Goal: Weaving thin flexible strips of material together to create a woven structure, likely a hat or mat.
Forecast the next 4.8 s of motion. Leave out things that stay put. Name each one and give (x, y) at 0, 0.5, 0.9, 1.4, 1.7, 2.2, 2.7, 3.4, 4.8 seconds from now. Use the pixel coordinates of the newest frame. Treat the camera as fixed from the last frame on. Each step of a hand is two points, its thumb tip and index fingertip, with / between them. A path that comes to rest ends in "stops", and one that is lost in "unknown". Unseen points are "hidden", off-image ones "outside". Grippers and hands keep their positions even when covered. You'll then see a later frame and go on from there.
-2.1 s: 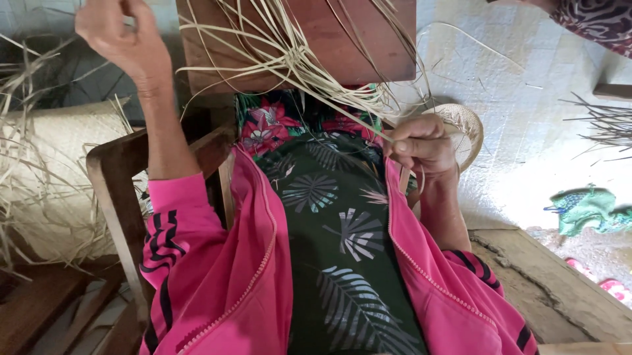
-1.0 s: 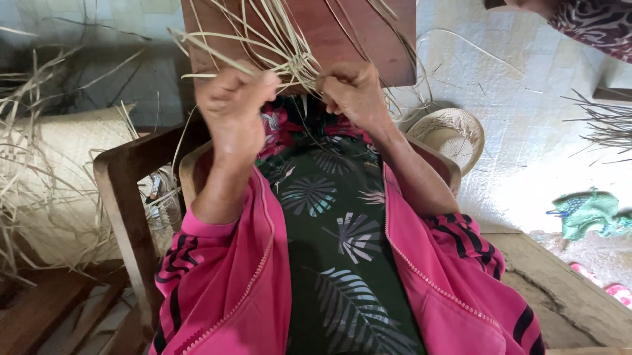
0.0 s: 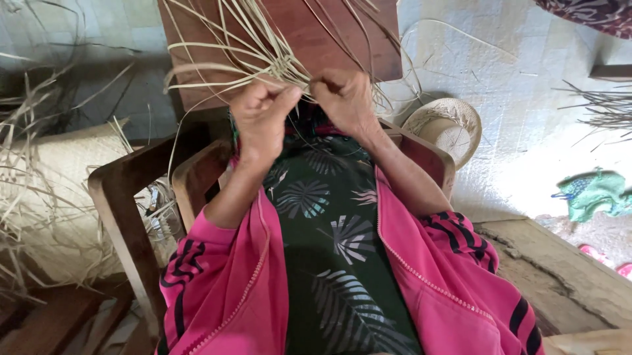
left hand: (299, 89)/(292, 92) (149, 87)/(130, 106) (257, 81)/(255, 78) (283, 87)/(276, 95) (251, 89)/(238, 94) (267, 69)/(265, 72) (289, 103)/(293, 116) (279, 82)/(283, 94) (276, 82)/(271, 90)
right hand: (319, 83)/(309, 89) (358, 67)/(346, 71) (311, 75)/(308, 88) (311, 78)/(304, 91) (332, 68)/(321, 74) (298, 82)/(291, 76) (297, 72)/(295, 91) (290, 103)/(289, 108) (288, 109)/(289, 118)

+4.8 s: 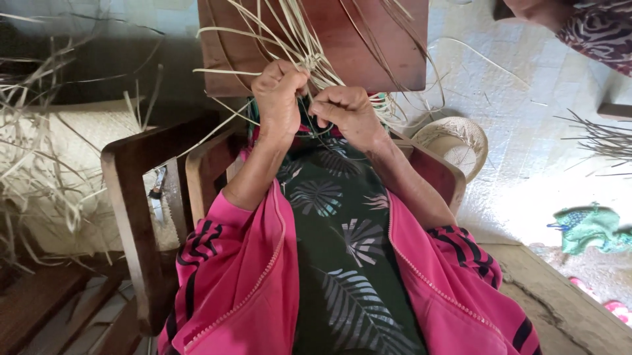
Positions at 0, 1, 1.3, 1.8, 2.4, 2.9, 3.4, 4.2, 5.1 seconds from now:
partly woven bundle of pale straw strips: (311, 62) (312, 64) (311, 64) (312, 64) (319, 65) (318, 63) (317, 63) (322, 67) (323, 69)
left hand: (303, 78)/(297, 86) (304, 75)/(299, 78) (279, 54)/(278, 61) (198, 12)/(191, 14) (334, 95)/(337, 92) (303, 67)/(303, 69) (162, 5)/outside (325, 72)/(320, 84) (327, 70)/(322, 84)
right hand: (313, 106)/(312, 115) (309, 89)/(311, 100) (306, 100)/(306, 112) (323, 124)/(322, 133) (342, 106)/(347, 118) (335, 115)/(332, 121) (352, 142)/(351, 150) (337, 93)/(330, 92) (330, 90)/(332, 94)

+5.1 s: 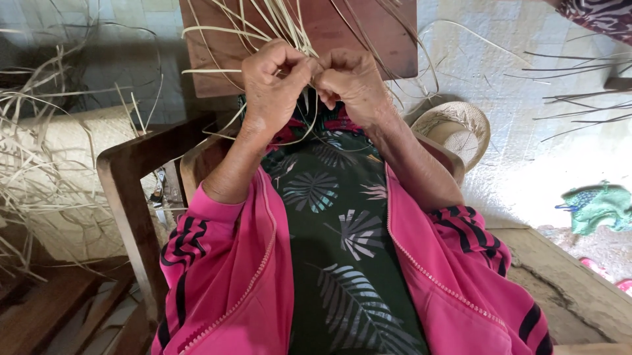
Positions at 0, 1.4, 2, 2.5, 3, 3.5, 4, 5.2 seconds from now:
left hand: (311, 59)/(306, 73) (306, 55)/(299, 73) (263, 23)/(258, 42) (315, 71)/(330, 65) (301, 52)/(301, 57) (303, 57)/(302, 74) (314, 81)/(311, 87) (320, 70)/(329, 70)
right hand: (316, 79)/(318, 82) (308, 85)/(305, 91) (302, 117)/(298, 122) (320, 90)/(323, 97) (319, 93)/(323, 100) (332, 65)/(330, 66) (333, 59)/(328, 66) (365, 43)/(359, 55)

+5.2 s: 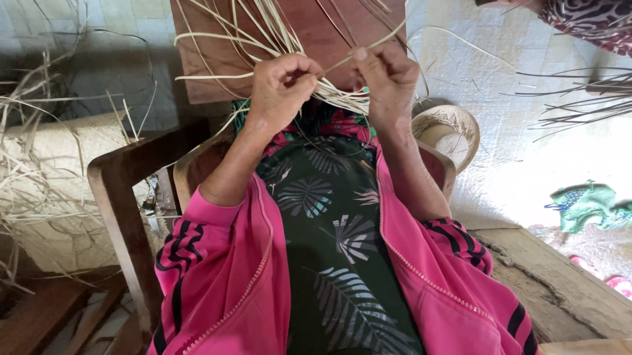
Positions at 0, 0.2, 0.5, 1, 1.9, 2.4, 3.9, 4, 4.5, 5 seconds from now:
left hand: (314, 77)/(322, 77) (325, 71)/(331, 74) (315, 76)/(322, 80) (270, 71)/(275, 73) (332, 95)/(335, 97) (312, 92)/(315, 94) (294, 91)/(297, 95) (287, 81)/(289, 87) (209, 57)/(216, 59) (344, 82)/(341, 93)
right hand: (357, 51)/(352, 63) (344, 60)/(341, 76) (341, 67)/(343, 86) (374, 66)/(369, 80) (346, 85)/(336, 86) (331, 83)/(324, 87) (315, 97)/(318, 109) (321, 100)/(323, 110) (455, 83)/(456, 92) (353, 90)/(352, 101)

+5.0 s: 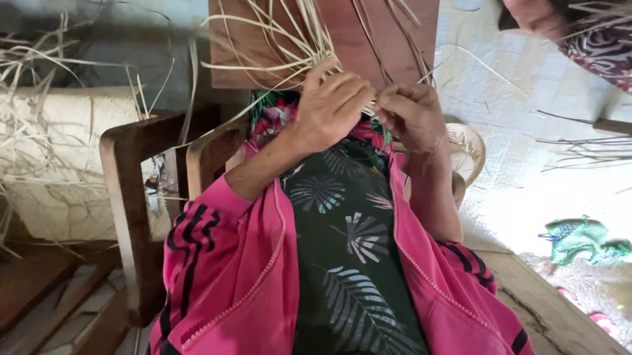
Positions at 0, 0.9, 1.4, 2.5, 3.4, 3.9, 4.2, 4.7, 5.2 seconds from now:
left hand: (372, 86)/(368, 96) (271, 34)/(280, 48) (344, 78)/(344, 79) (303, 90)/(304, 86) outside outside unknown
right hand: (379, 95)/(376, 106) (413, 116)/(413, 109) (362, 88)/(357, 99) (443, 79)/(434, 85) (408, 187)/(398, 189) (438, 185)/(431, 192) (469, 169)/(462, 168) (347, 59)/(353, 54) (354, 44)/(357, 49)

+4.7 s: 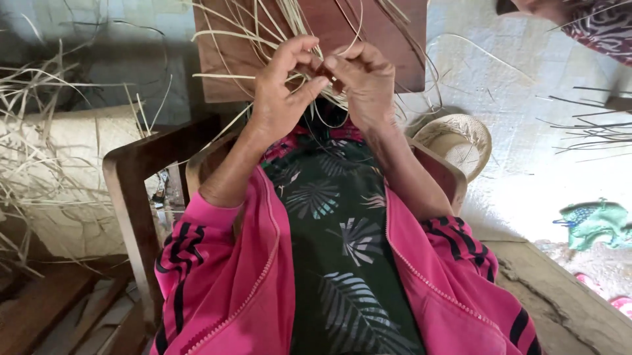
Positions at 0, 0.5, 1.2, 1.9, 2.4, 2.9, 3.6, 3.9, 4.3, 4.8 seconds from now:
partly woven bundle of pale straw strips: (306, 65) (306, 61) (309, 66) (310, 64) (306, 64) (303, 66) (301, 73) (297, 76) stops
left hand: (322, 74)/(315, 44) (180, 51)/(189, 28) (270, 57)/(279, 61) (304, 60)/(305, 61) (284, 63)/(280, 72) (290, 64)/(287, 72) (290, 69)/(284, 81) (289, 72)/(283, 85) stops
right hand: (330, 61)/(336, 56) (336, 46)/(340, 50) (316, 68)/(318, 66) (321, 50)/(323, 54) (358, 47)/(351, 52) (301, 86)/(305, 84) (308, 85)/(309, 92) (310, 69)/(302, 57) (290, 66)/(286, 71) (297, 66)/(289, 71)

